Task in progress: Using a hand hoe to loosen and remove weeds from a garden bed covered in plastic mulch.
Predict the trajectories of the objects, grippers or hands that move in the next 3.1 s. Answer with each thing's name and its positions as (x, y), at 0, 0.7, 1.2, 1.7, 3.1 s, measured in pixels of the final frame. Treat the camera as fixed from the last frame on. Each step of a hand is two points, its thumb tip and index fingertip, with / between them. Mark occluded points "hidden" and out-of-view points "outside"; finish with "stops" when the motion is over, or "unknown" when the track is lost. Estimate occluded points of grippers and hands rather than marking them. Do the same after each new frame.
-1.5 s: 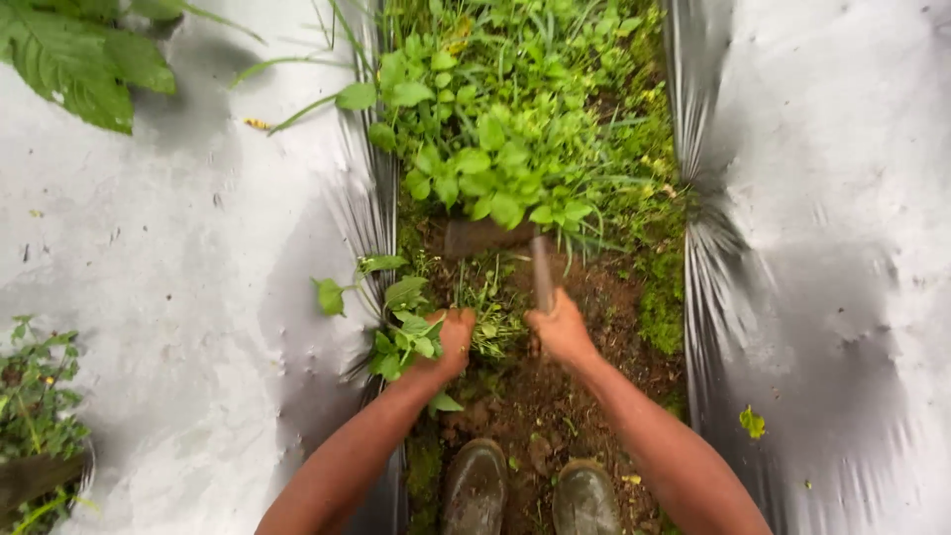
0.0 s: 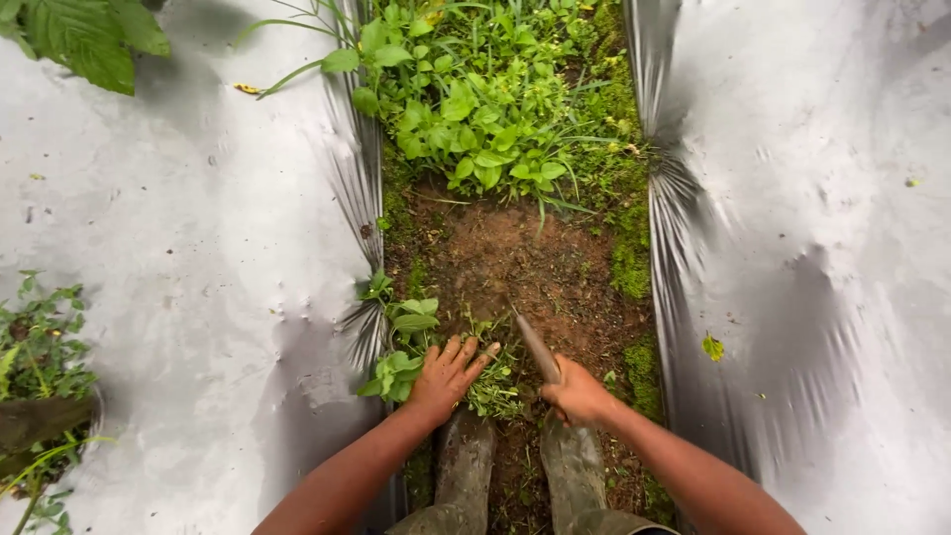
hand hoe with wooden handle: (532, 339) (601, 313) (634, 316) (650, 305) (617, 329)
bunch of uprooted green weeds: (490, 379) (494, 306) (534, 334) (513, 271) (519, 352)
left hand: (453, 385)/(486, 354) (465, 342)/(463, 298) (522, 375)/(513, 318) (484, 303)/(489, 256) (478, 360)/(497, 333)
right hand: (541, 386)/(542, 374) (585, 361)/(591, 351) (613, 372)/(625, 366) (616, 358)/(634, 356) (595, 369)/(610, 361)

